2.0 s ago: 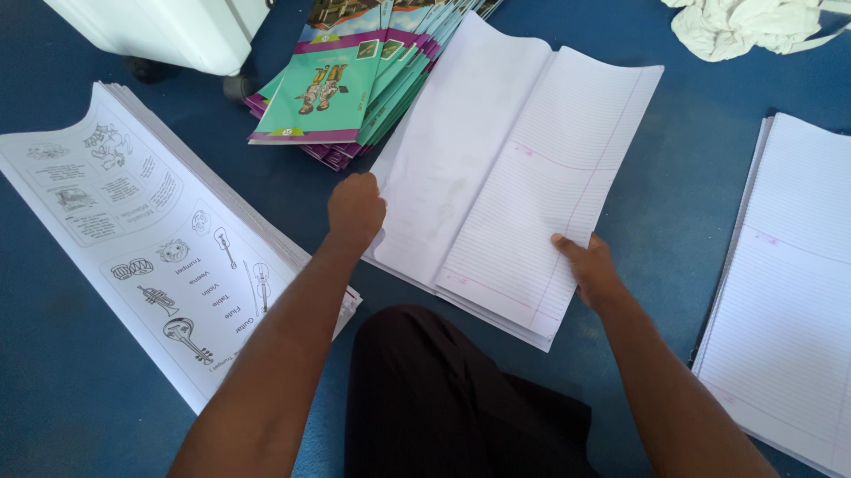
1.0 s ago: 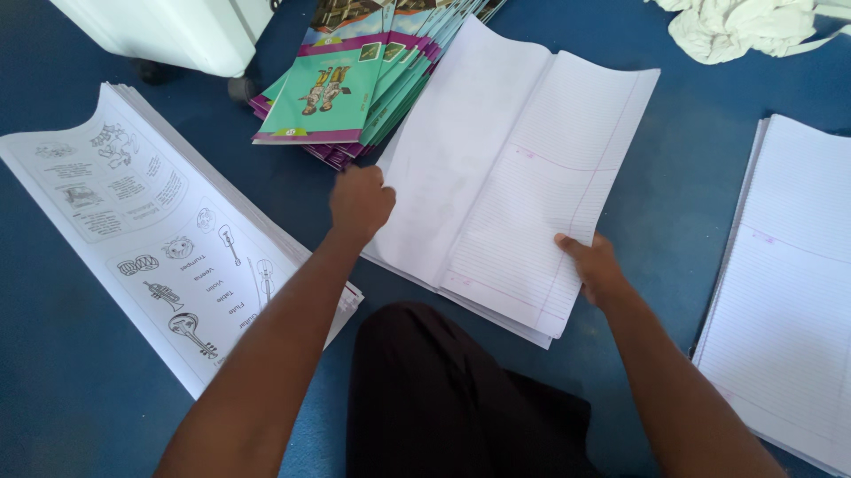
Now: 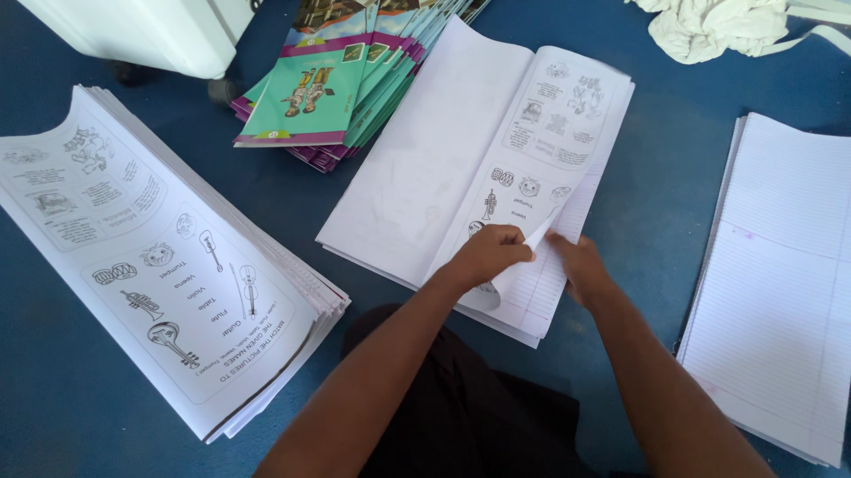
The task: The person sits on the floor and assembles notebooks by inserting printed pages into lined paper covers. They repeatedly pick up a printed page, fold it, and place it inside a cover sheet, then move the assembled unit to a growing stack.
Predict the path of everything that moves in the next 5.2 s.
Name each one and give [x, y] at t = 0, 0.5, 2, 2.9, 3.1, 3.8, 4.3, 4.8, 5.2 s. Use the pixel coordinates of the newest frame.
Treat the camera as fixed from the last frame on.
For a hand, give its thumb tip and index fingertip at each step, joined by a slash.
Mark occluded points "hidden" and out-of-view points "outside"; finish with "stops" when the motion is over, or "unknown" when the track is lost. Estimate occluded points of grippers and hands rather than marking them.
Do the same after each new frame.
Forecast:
printed picture sheet with lined pages inside: [537, 179] [542, 184] [564, 187] [580, 201] [572, 208] [571, 209] [623, 196] [733, 140] [795, 133]
left hand: [531, 257]/[511, 261] [554, 285]/[525, 284] [500, 232]/[509, 234] [528, 283]/[533, 268] [521, 294]/[522, 278] [513, 234]/[513, 244] [573, 181]/[569, 181] [679, 117]/[682, 105] [721, 127]/[726, 113]
right hand: [552, 230]/[544, 232] [561, 217]/[547, 220] [599, 227]/[584, 226] [607, 239]/[601, 238] [597, 249]/[593, 252] [595, 253]/[596, 240] [659, 253]/[658, 232] [741, 213]/[748, 191] [804, 191]/[818, 166]

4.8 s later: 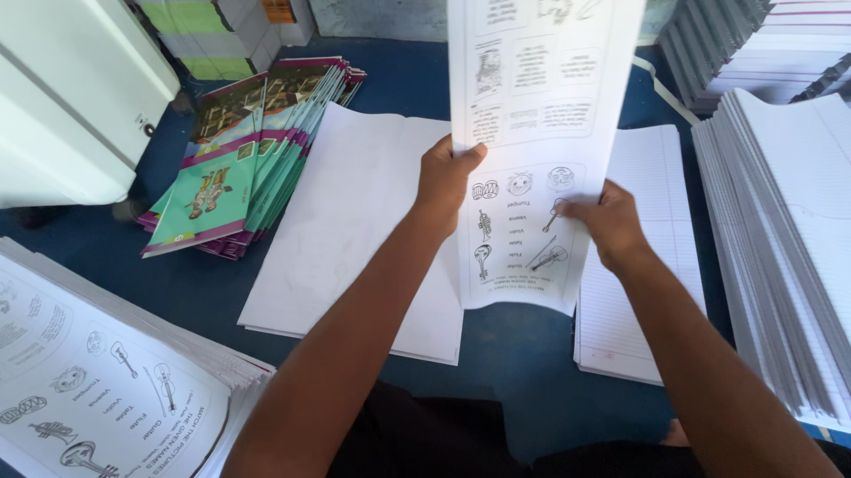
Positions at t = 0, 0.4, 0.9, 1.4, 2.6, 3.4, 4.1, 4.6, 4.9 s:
printed picture sheet with lined pages inside: [532, 157] [556, 145] [570, 150] [574, 144] [571, 151] [569, 155] [541, 155] [433, 168] [321, 175]
left hand: [484, 149]/[489, 140] [501, 152]/[507, 141] [495, 185]/[495, 172] [500, 189]/[509, 183] [501, 201]/[503, 200] [503, 218]/[505, 214] [490, 196]/[488, 203] [391, 208]/[395, 206] [283, 225]/[293, 215]
right hand: [560, 208]/[562, 191] [583, 183]/[588, 163] [594, 190]/[595, 174] [592, 191]/[591, 175] [587, 195]/[589, 179] [585, 215]/[586, 200] [579, 205]/[589, 186] [480, 201]/[481, 180] [379, 204]/[380, 178]

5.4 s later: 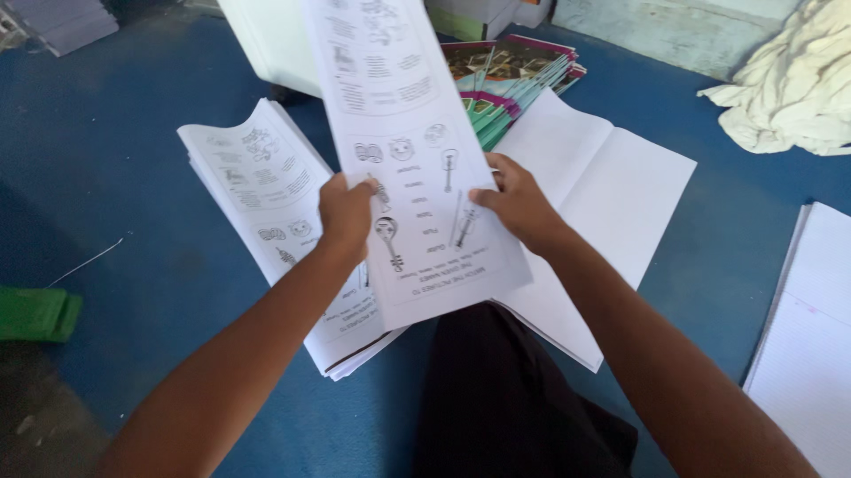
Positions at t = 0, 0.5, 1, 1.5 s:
printed picture sheet with lined pages inside: [406, 143] [311, 163] [283, 201] [292, 224]
left hand: [371, 182]/[375, 174] [284, 204]/[289, 195] [267, 239]/[270, 233] [281, 251]/[281, 250]
right hand: [472, 194]/[471, 161] [389, 227]/[390, 192] [366, 240]/[361, 209] [365, 250]/[363, 222]

